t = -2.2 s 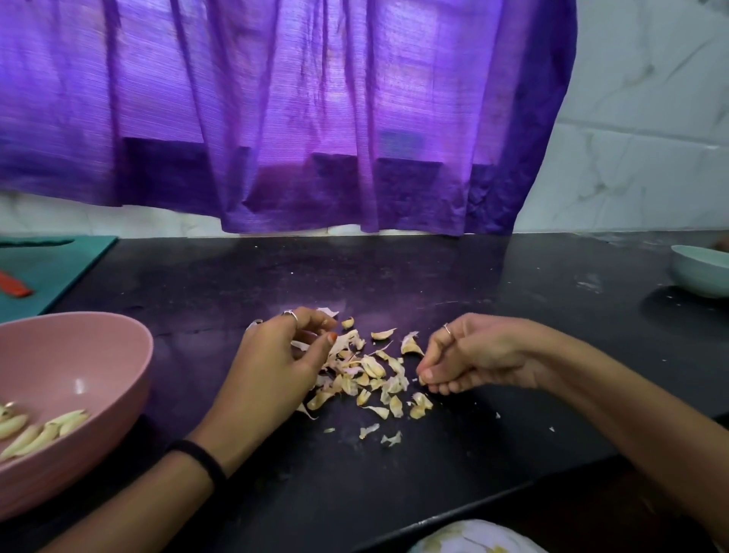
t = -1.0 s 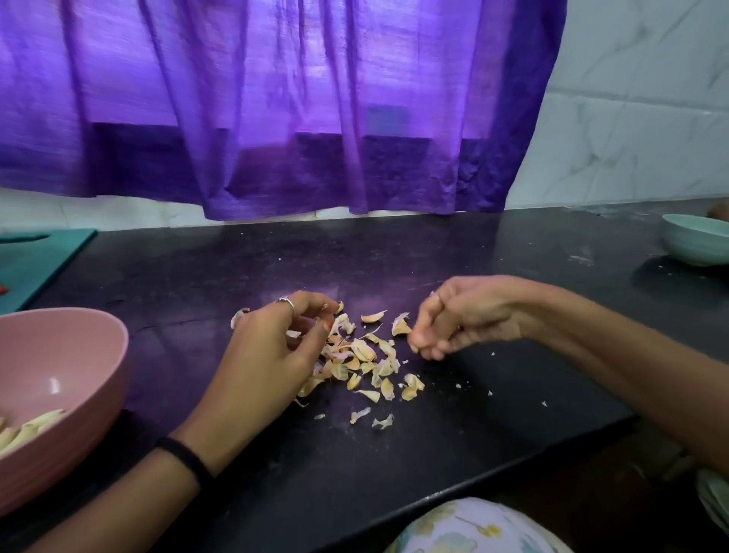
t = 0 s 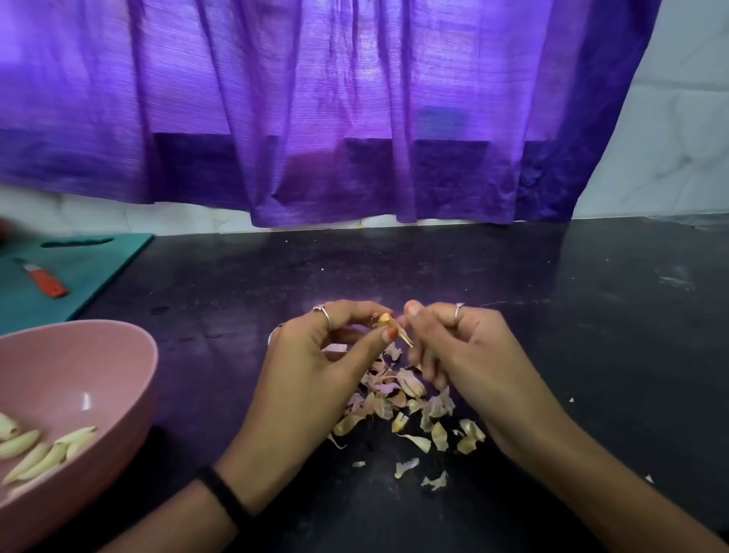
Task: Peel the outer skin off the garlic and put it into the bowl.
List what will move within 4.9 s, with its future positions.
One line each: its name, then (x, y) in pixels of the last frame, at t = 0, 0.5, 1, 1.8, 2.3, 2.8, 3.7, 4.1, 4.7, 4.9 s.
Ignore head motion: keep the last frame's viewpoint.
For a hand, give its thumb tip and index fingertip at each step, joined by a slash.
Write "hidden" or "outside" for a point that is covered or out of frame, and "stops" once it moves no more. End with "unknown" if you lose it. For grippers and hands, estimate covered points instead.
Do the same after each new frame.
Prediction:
small garlic clove: (391, 324) (382, 332) (383, 331) (393, 330) (396, 328) (387, 338) (390, 353) (392, 352) (376, 338) (375, 339)
left hand: (394, 331)/(397, 318) (391, 345)/(393, 325) (391, 341)/(395, 316) (395, 335)/(406, 332) (394, 325)/(410, 316) (384, 332)/(405, 329) (389, 354)/(404, 368) (393, 356)/(407, 371) (373, 331)/(396, 328) (372, 336)/(399, 334)
right hand: (408, 303)/(389, 334) (391, 340)/(387, 334) (392, 333)/(388, 331) (397, 325)/(396, 334) (405, 321)/(407, 338) (396, 326)/(384, 317) (404, 345)/(406, 341) (406, 343)/(405, 352) (410, 340)/(388, 331) (396, 339)/(384, 330)

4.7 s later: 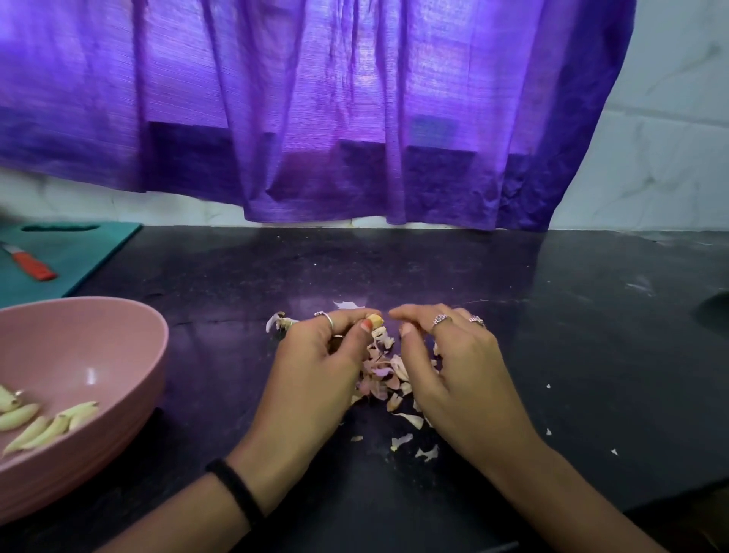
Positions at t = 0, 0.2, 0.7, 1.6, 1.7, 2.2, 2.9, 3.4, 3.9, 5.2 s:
small garlic clove: (375, 323) (374, 324) (382, 331) (374, 324) (378, 323) (388, 327) (388, 331) (388, 329) (388, 329) (389, 337)
left hand: (373, 316)/(394, 314) (371, 321)/(397, 319) (380, 327)/(401, 316) (372, 326)/(377, 316) (375, 328)/(381, 319) (384, 324)/(395, 328) (388, 330)/(398, 337) (377, 332)/(399, 332) (385, 331)/(390, 344) (386, 338)/(376, 352)
right hand: (407, 325)/(385, 318) (394, 323)/(382, 316) (387, 329)/(380, 331) (373, 332)/(360, 318) (376, 334)/(366, 323) (385, 339)/(389, 341) (383, 337)/(389, 338) (381, 339)/(374, 329) (385, 340)/(373, 327) (383, 343)/(378, 339)

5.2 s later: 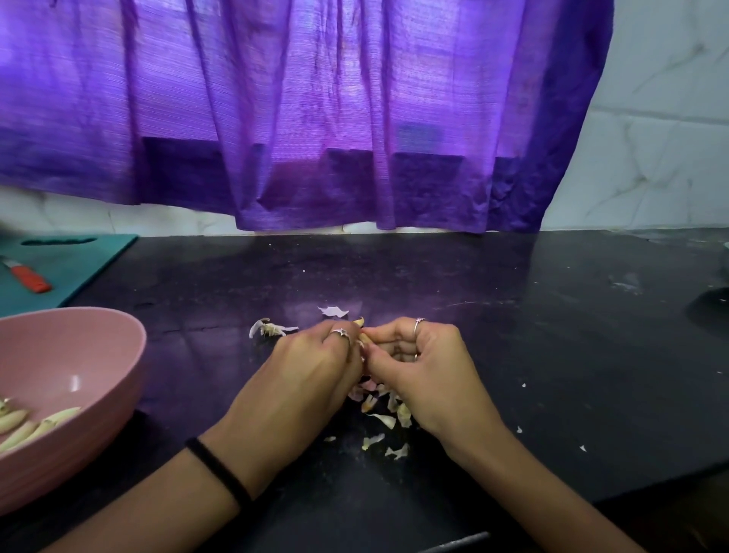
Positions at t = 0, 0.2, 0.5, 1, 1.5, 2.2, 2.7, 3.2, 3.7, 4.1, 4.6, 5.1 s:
small garlic clove: (363, 340) (364, 338) (360, 337) (360, 338) (358, 336) (358, 335) (360, 327) (364, 330) (361, 332) (370, 327) (407, 308) (385, 328)
left hand: (359, 341)/(353, 355) (363, 337)/(356, 355) (361, 337)/(354, 356) (360, 339)/(356, 352) (358, 330)/(357, 346) (355, 330)/(360, 341) (346, 321)/(364, 331) (346, 326)/(361, 334) (348, 329)/(362, 342) (348, 328)/(362, 340) (338, 321)/(358, 339) (351, 340)/(371, 332)
right hand: (358, 346)/(353, 342) (360, 346)/(355, 340) (360, 345)/(354, 341) (358, 345)/(353, 339) (355, 343)/(350, 337) (357, 338)/(350, 333) (364, 332)/(350, 322) (372, 331)/(354, 318) (360, 341)/(352, 328) (363, 332)/(360, 323) (409, 311)/(394, 300) (386, 330)/(372, 318)

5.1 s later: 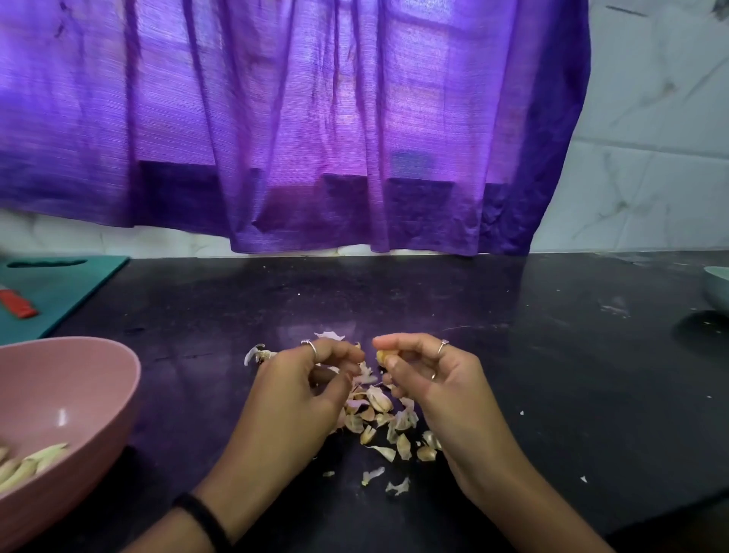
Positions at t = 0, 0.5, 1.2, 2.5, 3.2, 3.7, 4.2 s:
small garlic clove: (384, 357) (375, 362) (369, 370) (372, 351) (379, 349) (370, 351) (371, 356)
left hand: (349, 368)/(370, 360) (365, 361)/(378, 367) (354, 369)/(359, 385) (339, 372)/(371, 345) (374, 361)/(386, 347) (366, 360)/(370, 351) (369, 362)/(380, 348)
right hand: (384, 358)/(371, 346) (372, 368)/(368, 357) (360, 380)/(353, 364) (375, 351)/(360, 343) (373, 362)/(377, 330) (383, 350)/(369, 352) (378, 358)/(367, 359)

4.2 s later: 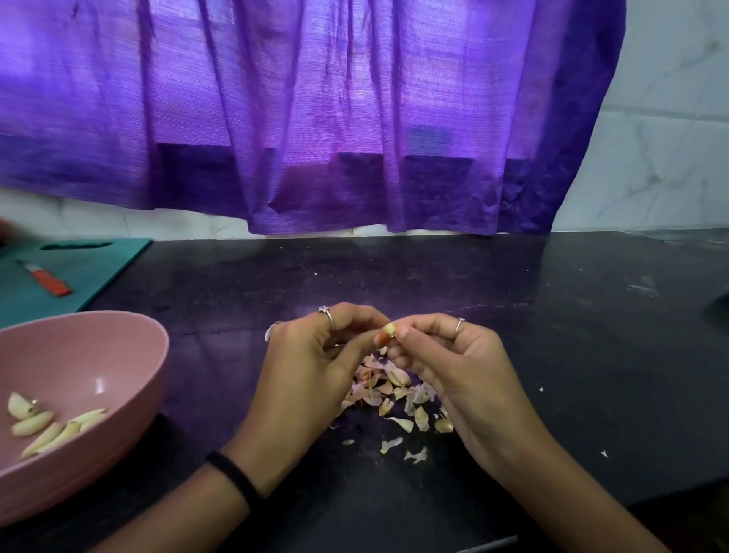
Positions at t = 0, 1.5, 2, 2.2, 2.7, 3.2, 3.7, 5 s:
small garlic clove: (390, 331) (386, 328) (356, 313) (367, 321) (385, 333) (390, 336) (379, 325) (365, 322)
left hand: (387, 337)/(398, 322) (384, 331)/(399, 329) (355, 313)/(370, 308) (368, 320)/(383, 312) (384, 338)/(405, 325) (385, 340)/(406, 329) (377, 324)/(388, 318) (353, 322)/(366, 305)
right hand: (396, 333)/(385, 333) (397, 337)/(405, 346) (419, 324)/(396, 344) (399, 323)/(408, 353) (392, 329)/(388, 336) (398, 334)/(391, 341) (403, 339)/(401, 347) (431, 346)/(409, 347)

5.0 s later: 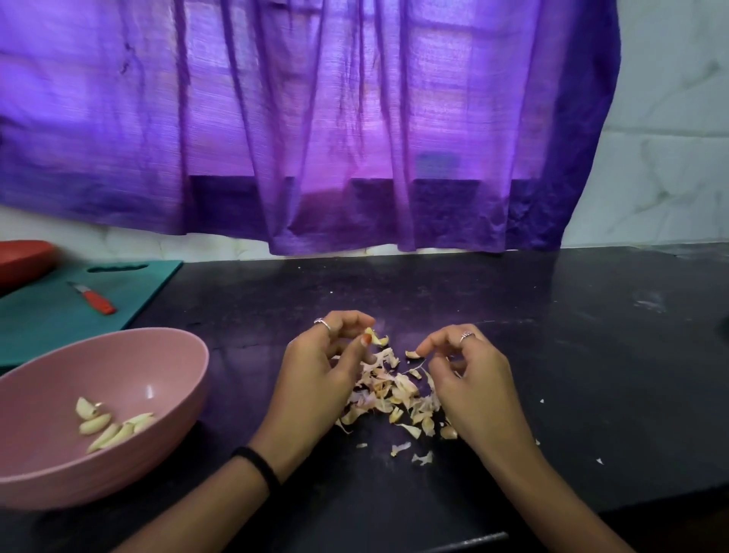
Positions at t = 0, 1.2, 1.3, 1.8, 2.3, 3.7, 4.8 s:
garlic clove with a thin tail: hidden (446, 367) (446, 367) (443, 364) (439, 364) (403, 341) (417, 334)
left hand: (365, 337)/(376, 322) (354, 325)/(372, 319) (367, 330)/(382, 326) (360, 329)/(378, 322) (389, 337)/(403, 329) (400, 352)/(403, 341) (393, 359)/(390, 375)
right hand: (436, 359)/(416, 360) (462, 306)/(439, 319) (446, 307)/(430, 332) (437, 359)/(436, 356) (433, 362)/(427, 362) (405, 353)/(400, 337) (414, 335)/(417, 336)

